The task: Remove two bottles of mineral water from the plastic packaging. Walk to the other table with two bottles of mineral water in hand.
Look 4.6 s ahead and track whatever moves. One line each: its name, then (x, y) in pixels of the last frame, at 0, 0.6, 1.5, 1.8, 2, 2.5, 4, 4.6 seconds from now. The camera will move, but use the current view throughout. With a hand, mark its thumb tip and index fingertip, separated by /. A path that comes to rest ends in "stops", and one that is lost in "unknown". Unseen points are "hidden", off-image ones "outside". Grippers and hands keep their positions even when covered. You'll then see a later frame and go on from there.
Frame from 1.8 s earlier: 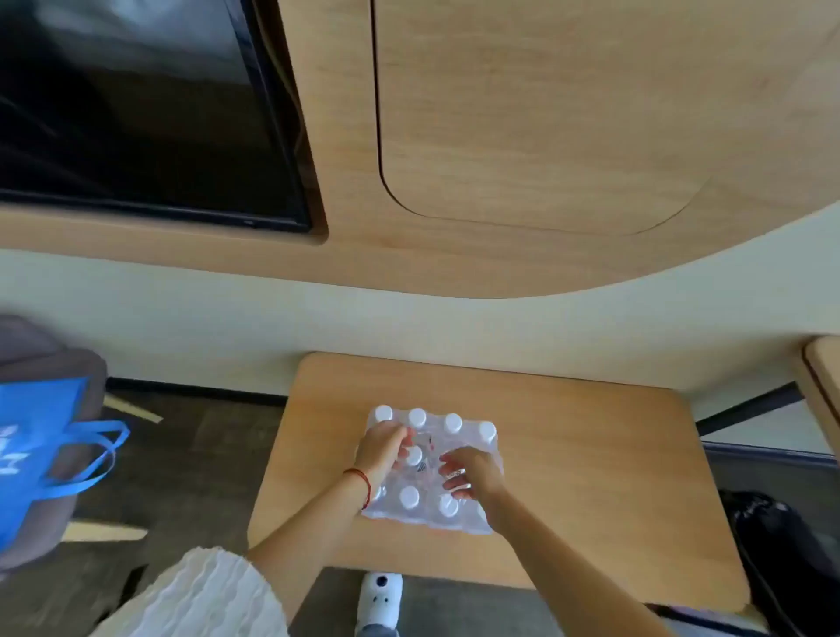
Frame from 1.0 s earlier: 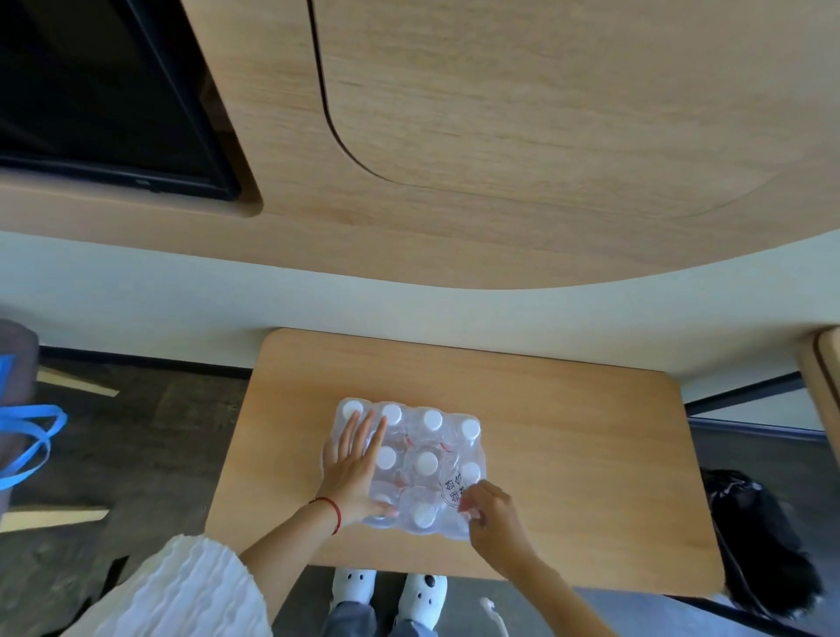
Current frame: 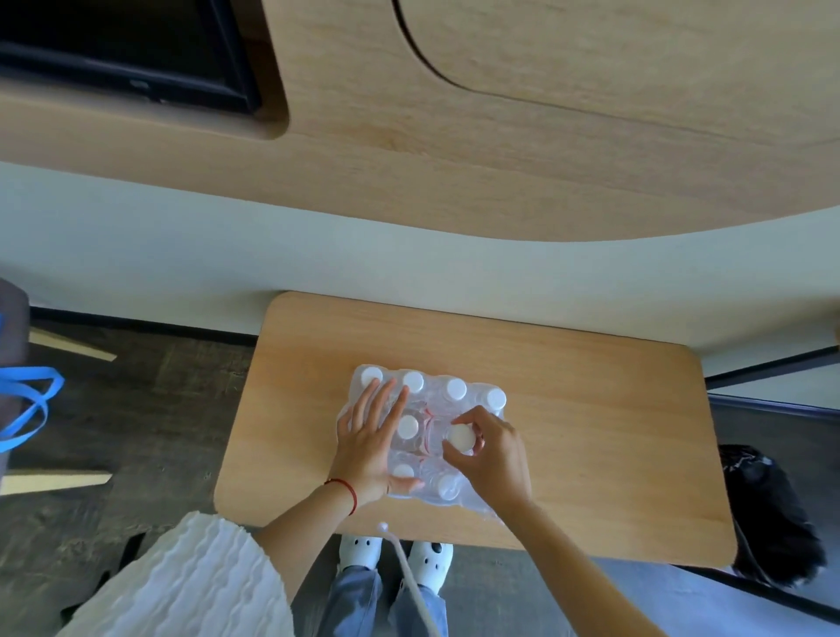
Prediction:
clear water bottle with white cap: (458, 443) (444, 432) (343, 437) (346, 425) (385, 413) outside outside outside
clear water bottle with white cap: (407, 432) (408, 432) (409, 432) (444, 427) (529, 428) outside outside outside
plastic-wrapped pack of water bottles: (427, 437) (428, 456) (428, 456) (428, 456) (428, 456) (428, 456) hidden hidden
left hand: (429, 479)/(404, 385) (478, 478)/(458, 402) (379, 465)/(365, 413) (385, 449)/(371, 396) (430, 444)/(415, 391) outside outside outside
right hand: (445, 446)/(458, 432) (429, 409)/(462, 394) (394, 447)/(404, 413) (447, 408)/(460, 391) (622, 356)/(583, 356) outside unknown

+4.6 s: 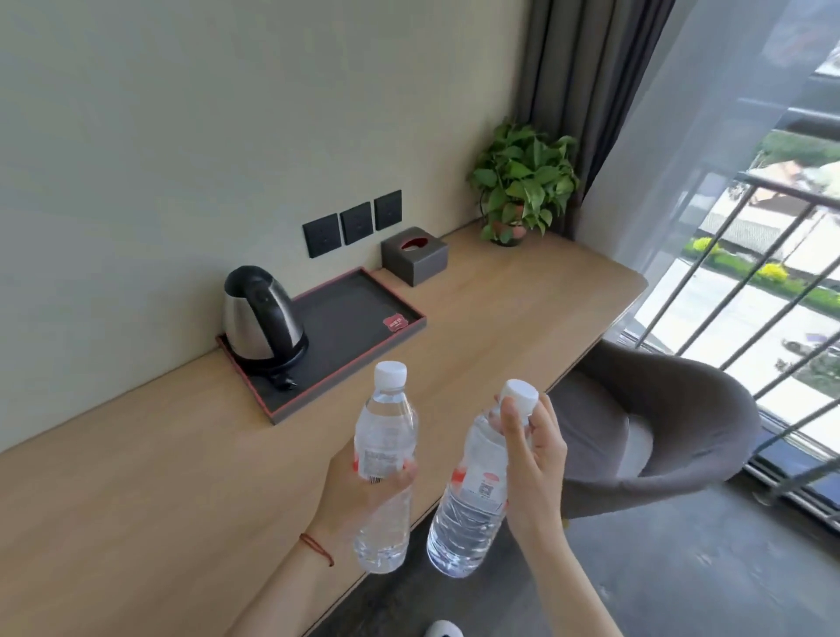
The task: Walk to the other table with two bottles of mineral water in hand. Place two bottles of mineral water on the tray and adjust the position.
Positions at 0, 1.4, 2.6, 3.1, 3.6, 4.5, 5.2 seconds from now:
clear water bottle with white cap: (385, 469) (408, 354) (413, 340) (413, 337) (410, 334) (379, 291) (330, 256)
clear water bottle with white cap: (479, 483) (441, 315) (411, 299) (354, 256) (352, 250) stops
left hand: (412, 471)/(404, 449) (437, 352)/(400, 344) (409, 320)/(401, 326) (405, 321)/(400, 324) (405, 322)/(400, 322) (368, 268)/(356, 271) (331, 232)/(312, 238)
right hand: (502, 391)/(486, 397) (436, 290)/(425, 307) (396, 276)/(405, 264) (343, 234)/(341, 225) (345, 224)/(334, 221) stops

